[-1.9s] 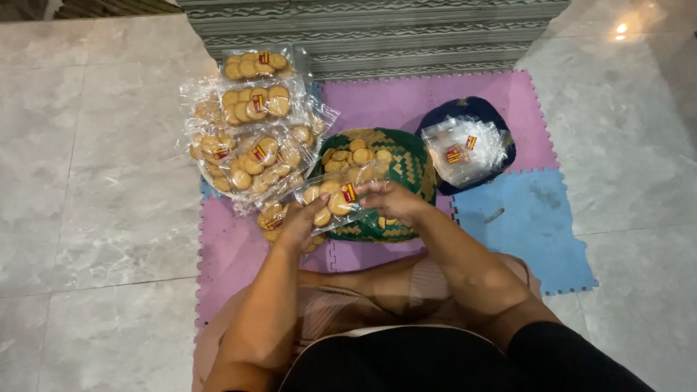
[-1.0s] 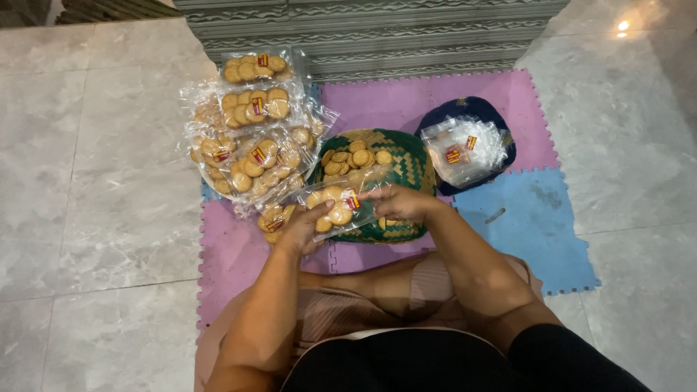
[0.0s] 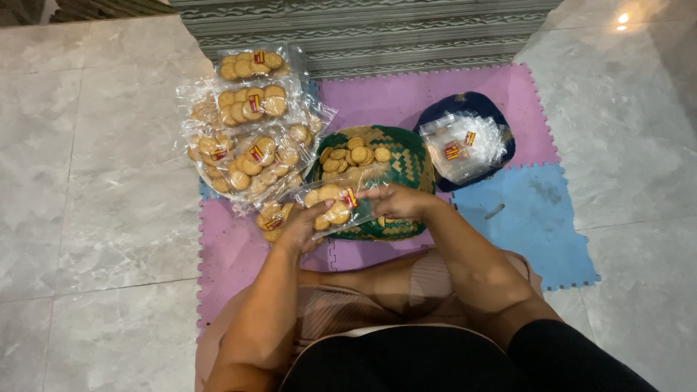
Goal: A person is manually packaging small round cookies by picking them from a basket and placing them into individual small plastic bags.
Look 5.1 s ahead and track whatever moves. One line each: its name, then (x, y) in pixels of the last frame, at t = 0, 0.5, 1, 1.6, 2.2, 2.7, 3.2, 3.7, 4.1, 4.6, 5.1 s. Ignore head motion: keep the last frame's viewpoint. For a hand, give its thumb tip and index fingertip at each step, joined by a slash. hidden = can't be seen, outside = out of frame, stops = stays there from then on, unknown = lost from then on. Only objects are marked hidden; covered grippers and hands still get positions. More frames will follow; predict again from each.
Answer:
clear plastic cookie bag with red-yellow label: (342, 201) (342, 201) (302, 176) (301, 171) (305, 174) (305, 174) (315, 183) (322, 189) (324, 191) (325, 192) (327, 196)
small round golden cookie: hidden hidden hidden hidden hidden hidden (393, 138) (393, 147) (378, 161) (376, 166) (354, 190)
left hand: (329, 211)/(324, 202) (328, 205)/(324, 199) (282, 184)/(286, 180) (281, 183)/(284, 178) (286, 184)/(288, 178) (286, 185)/(286, 180) (293, 194)/(291, 186) (302, 199)/(302, 192) (305, 201)/(304, 192) (305, 203)/(303, 193) (308, 205)/(303, 192)
right hand: (378, 216)/(356, 198) (375, 216)/(358, 204) (397, 161)/(396, 160) (362, 196)/(359, 183) (364, 195)/(351, 183) (363, 188)/(352, 175) (397, 147)/(395, 136) (397, 154)/(407, 137) (384, 162)/(383, 145) (381, 164)/(384, 151) (368, 182)/(367, 172)

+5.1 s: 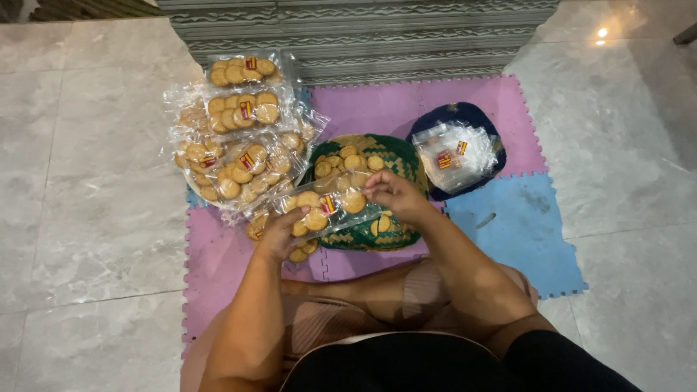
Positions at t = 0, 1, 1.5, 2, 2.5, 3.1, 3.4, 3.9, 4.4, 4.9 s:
clear plastic cookie bag with red-yellow label: (326, 207) (334, 214) (339, 212) (342, 213) (359, 243) (301, 193) (304, 194) (307, 197) (322, 204) (333, 214)
left hand: (306, 217)/(301, 202) (320, 227)/(318, 213) (327, 225)/(321, 212) (326, 228)/(320, 217) (356, 248)/(361, 236) (297, 209)/(298, 198) (301, 207)/(300, 197) (304, 209)/(304, 199) (320, 216)/(319, 206) (333, 229)/(331, 218)
right hand: (367, 193)/(366, 184) (362, 220)/(350, 203) (361, 211)/(358, 196) (363, 209)/(357, 193) (379, 222)/(363, 216) (374, 183)/(370, 181) (360, 216)/(348, 198) (357, 221)/(352, 207) (362, 218)/(357, 209) (398, 164)/(394, 144)

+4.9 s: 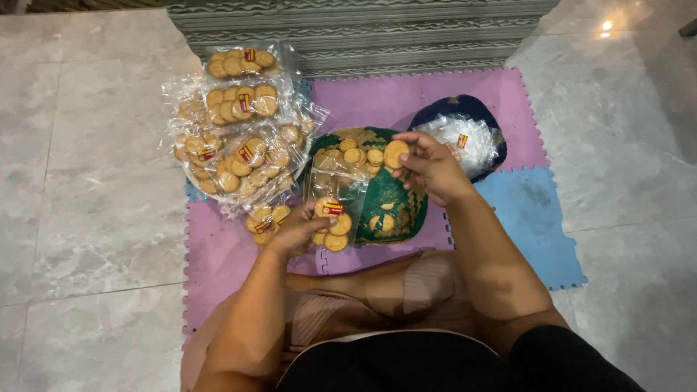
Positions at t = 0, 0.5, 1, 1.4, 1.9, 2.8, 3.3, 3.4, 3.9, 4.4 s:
clear plastic cookie bag with red-yellow label: (335, 207) (344, 215) (344, 215) (345, 218) (343, 219) (341, 227) stops
small round golden cookie: (396, 154) (378, 153) (371, 167) (370, 175) (370, 176) (354, 215) hidden hidden hidden hidden
left hand: (335, 223)/(333, 211) (344, 231)/(341, 216) (344, 234)/(342, 218) (342, 240)/(343, 221) (341, 240)/(343, 219) (337, 242)/(338, 221) (340, 252)/(343, 220) (343, 253)/(343, 220) (337, 240)/(338, 216) (342, 243)/(344, 221)
right hand: (402, 156)/(398, 136) (384, 155)/(388, 136) (371, 166)/(370, 149) (369, 176)/(367, 164) (370, 176)/(370, 164) (363, 212)/(362, 202) (356, 222)/(355, 215) (357, 224)/(352, 217) (354, 223)/(355, 215) (358, 228)/(355, 222)

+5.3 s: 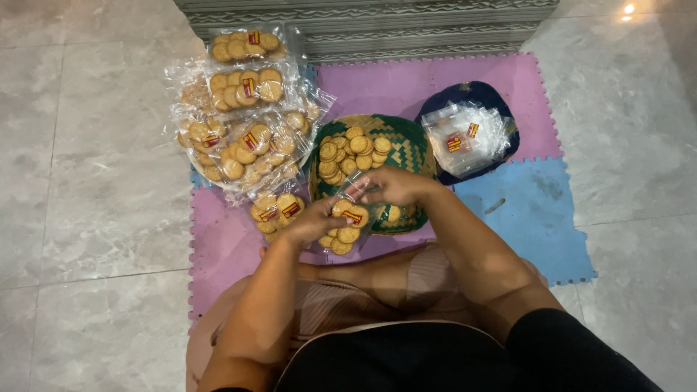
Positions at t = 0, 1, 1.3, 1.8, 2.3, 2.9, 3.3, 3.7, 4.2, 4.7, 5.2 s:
clear plastic cookie bag with red-yellow label: (347, 218) (326, 185) (330, 185) (330, 186) (337, 191) (345, 203) (346, 206) (344, 205) (343, 207) (345, 214) (342, 213)
small round golden cookie: hidden hidden hidden hidden (404, 132) (382, 141) (370, 155) (368, 162) (366, 170) (365, 192) (354, 195)
left hand: (347, 225)/(349, 202) (319, 196)/(319, 182) (327, 194)/(326, 180) (330, 194)/(327, 180) (336, 199)/(335, 185) (345, 212)/(347, 189) (345, 217)/(350, 192) (344, 217)/(348, 191) (345, 216)/(349, 190) (343, 225)/(349, 200) (341, 224)/(346, 200)
right hand: (364, 204)/(351, 196) (394, 161)/(395, 151) (378, 165)/(378, 143) (387, 154)/(384, 146) (409, 135)/(415, 121) (387, 145)/(392, 126) (378, 157)/(375, 140) (375, 166)/(373, 149) (374, 173)/(372, 163) (376, 185)/(369, 187) (366, 197)/(359, 190)

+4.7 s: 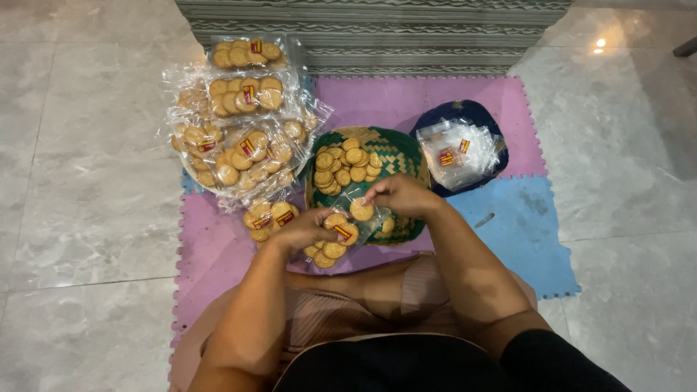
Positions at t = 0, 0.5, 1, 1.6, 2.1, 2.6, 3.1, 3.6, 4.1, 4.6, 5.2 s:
small round golden cookie: (362, 209) (351, 212) (346, 210) (344, 207) (342, 218) (340, 207) (341, 215) (337, 210) (341, 209) stops
left hand: (339, 242)/(345, 217) (337, 241)/(342, 217) (342, 236)/(343, 215) (341, 222)/(341, 206) (348, 227)/(349, 212) (341, 200)/(347, 202) (338, 195)/(341, 202) (323, 187)/(330, 194) (337, 189)/(335, 190) (336, 189)/(335, 193) (341, 198)/(335, 195)
right hand: (374, 202)/(366, 204) (363, 215)/(357, 208) (357, 211)/(355, 201) (357, 209)/(354, 194) (357, 214)/(356, 202) (359, 187)/(372, 164) (343, 199)/(345, 190) (345, 188)/(347, 187) (355, 179)/(356, 185) (343, 186)/(348, 188) (336, 189)/(347, 188)

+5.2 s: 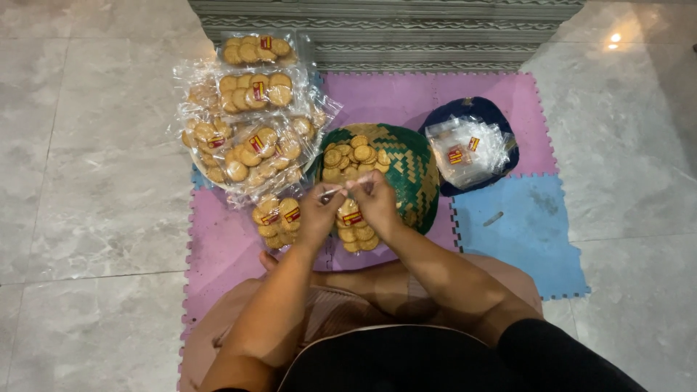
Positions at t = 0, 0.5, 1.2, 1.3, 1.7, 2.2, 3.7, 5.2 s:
clear plastic cookie bag with red-yellow label: (354, 221) (344, 217) (346, 225) (346, 225) (345, 220) (348, 221) (340, 227) (230, 223)
left hand: (346, 193)/(341, 189) (330, 182)/(331, 184) (338, 186)/(335, 189) (337, 184)/(335, 191) (323, 174)/(326, 188) (342, 187)/(336, 188) (334, 190)/(333, 189) (199, 188)/(202, 195)
right hand: (342, 184)/(353, 183) (358, 177)/(356, 181) (340, 186)/(339, 184) (339, 186)/(341, 187) (346, 179)/(354, 183) (348, 175)/(357, 185) (340, 188)/(344, 190) (505, 136)/(507, 131)

